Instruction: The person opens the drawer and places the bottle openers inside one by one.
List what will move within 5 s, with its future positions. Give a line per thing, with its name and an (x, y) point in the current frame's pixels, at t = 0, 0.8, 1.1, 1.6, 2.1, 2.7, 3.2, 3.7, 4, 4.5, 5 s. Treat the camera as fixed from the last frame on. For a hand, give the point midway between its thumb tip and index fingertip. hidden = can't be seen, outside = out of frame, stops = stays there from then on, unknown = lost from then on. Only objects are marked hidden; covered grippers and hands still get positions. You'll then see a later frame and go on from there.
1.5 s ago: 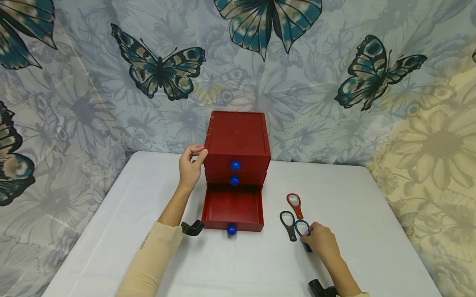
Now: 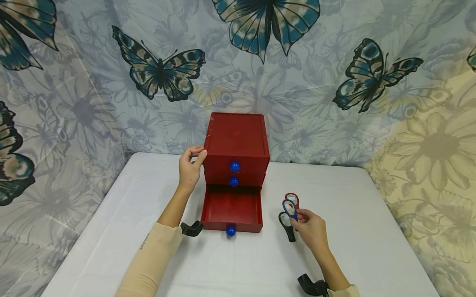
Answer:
blue bottle opener: (292, 213) (240, 201) (230, 200) (220, 206) (217, 210) stops
dark green bottle opener: (287, 225) (287, 225) (287, 225) (287, 225) (287, 225) (287, 225) (287, 225) (288, 224) (288, 224) (286, 224) (273, 209)
right hand: (301, 217) (249, 206) (237, 205) (226, 213) (226, 206) (261, 204) (293, 221) (298, 234) (299, 234) (296, 233) (284, 218)

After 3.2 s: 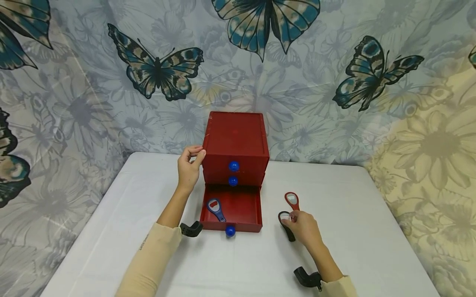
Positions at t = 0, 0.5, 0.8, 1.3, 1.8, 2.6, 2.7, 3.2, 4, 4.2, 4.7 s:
dark green bottle opener: (286, 224) (288, 224) (287, 224) (285, 224) (273, 209) (233, 199) (232, 199) (231, 203) stops
right hand: (293, 220) (298, 234) (298, 234) (296, 233) (284, 218) (245, 206) (243, 206) (240, 212) (243, 205) (254, 200) (293, 204)

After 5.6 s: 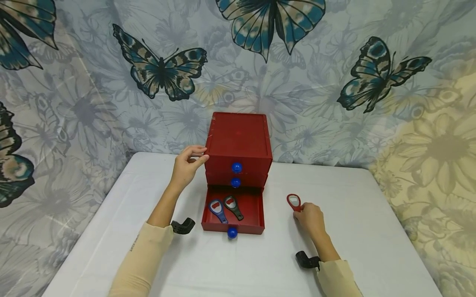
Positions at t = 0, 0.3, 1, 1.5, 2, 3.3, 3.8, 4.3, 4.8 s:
red bottle opener: (296, 205) (294, 206) (283, 201) (272, 197) (262, 197) (244, 200) (247, 202) stops
right hand: (306, 215) (304, 215) (294, 209) (284, 205) (274, 205) (256, 207) (255, 210) (254, 209) (239, 220)

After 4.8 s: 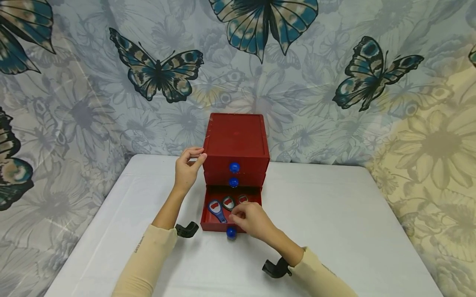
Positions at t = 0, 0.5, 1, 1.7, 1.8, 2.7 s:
red drawer with blue knob: (232, 214) (232, 214) (232, 214) (232, 206) (232, 203) (231, 191)
right hand: (237, 219) (237, 247) (236, 241) (237, 225) (237, 221) (241, 200)

